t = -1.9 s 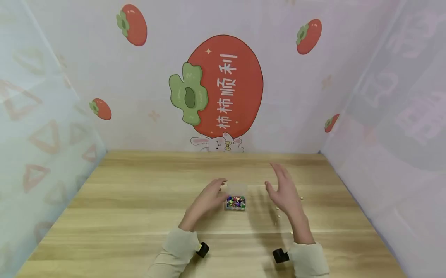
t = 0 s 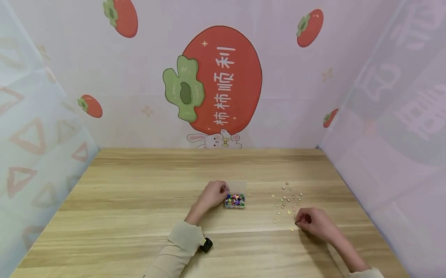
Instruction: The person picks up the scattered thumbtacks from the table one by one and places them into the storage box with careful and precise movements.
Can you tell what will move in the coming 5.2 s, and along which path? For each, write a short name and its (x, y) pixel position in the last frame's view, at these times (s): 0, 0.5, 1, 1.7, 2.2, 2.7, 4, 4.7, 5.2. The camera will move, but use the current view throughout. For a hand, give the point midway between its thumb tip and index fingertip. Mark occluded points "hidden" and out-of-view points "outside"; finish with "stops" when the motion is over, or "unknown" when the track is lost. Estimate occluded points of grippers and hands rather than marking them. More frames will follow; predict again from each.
gold thumbtack: (296, 223) (295, 223) (297, 218) (266, 202) (241, 199) (232, 197) hidden hidden hidden
right hand: (295, 225) (295, 226) (296, 222) (263, 204) (239, 200) (230, 199) (278, 225) (283, 230) (289, 234)

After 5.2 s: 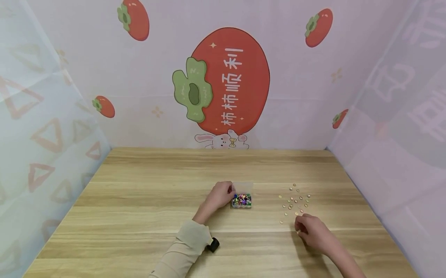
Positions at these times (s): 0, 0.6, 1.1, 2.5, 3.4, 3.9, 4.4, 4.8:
gold thumbtack: (298, 232) (297, 230) (276, 209) (240, 198) hidden hidden hidden hidden
right hand: (296, 235) (296, 231) (275, 212) (237, 199) (272, 199) (283, 213) stops

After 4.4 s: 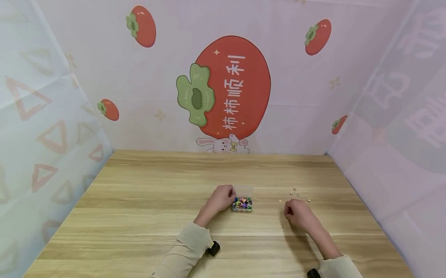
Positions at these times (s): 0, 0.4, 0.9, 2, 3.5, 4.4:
gold thumbtack: (285, 214) (285, 212) (285, 211) (265, 202) (244, 198) hidden
right hand: (285, 217) (285, 216) (285, 215) (263, 204) (242, 199) (276, 200)

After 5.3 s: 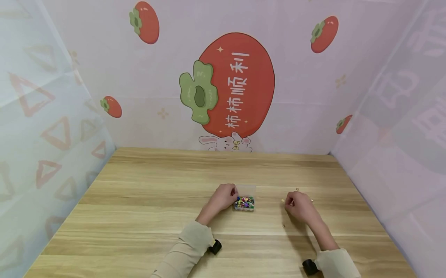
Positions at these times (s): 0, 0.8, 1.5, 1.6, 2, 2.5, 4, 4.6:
gold thumbtack: (286, 206) (268, 199) (251, 194) (250, 195) (247, 196) (247, 197) hidden hidden
right hand: (285, 207) (267, 200) (249, 197) (248, 197) (245, 197) (245, 198) (272, 220) (274, 221)

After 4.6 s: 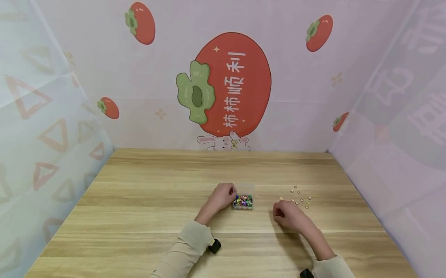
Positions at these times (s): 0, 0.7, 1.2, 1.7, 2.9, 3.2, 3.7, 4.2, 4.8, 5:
gold thumbtack: hidden hidden hidden (278, 220) (267, 200) (264, 201) (257, 199) (248, 196) (244, 195) (243, 195)
right hand: (273, 219) (272, 224) (275, 225) (277, 223) (266, 204) (263, 204) (256, 201) (245, 197) (242, 196) (242, 196)

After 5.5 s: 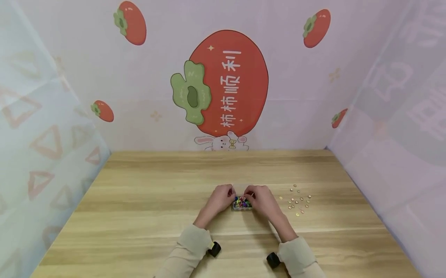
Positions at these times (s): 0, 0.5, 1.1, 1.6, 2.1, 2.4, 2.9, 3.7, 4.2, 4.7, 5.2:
gold thumbtack: (290, 207) (290, 207) hidden hidden (286, 203) (286, 203) (286, 201) (267, 198) (253, 201) (247, 200) (246, 201)
right hand: (242, 197) (242, 197) (275, 193) (283, 204) (284, 205) (284, 204) (284, 201) (265, 199) (250, 201) (245, 203) (244, 203)

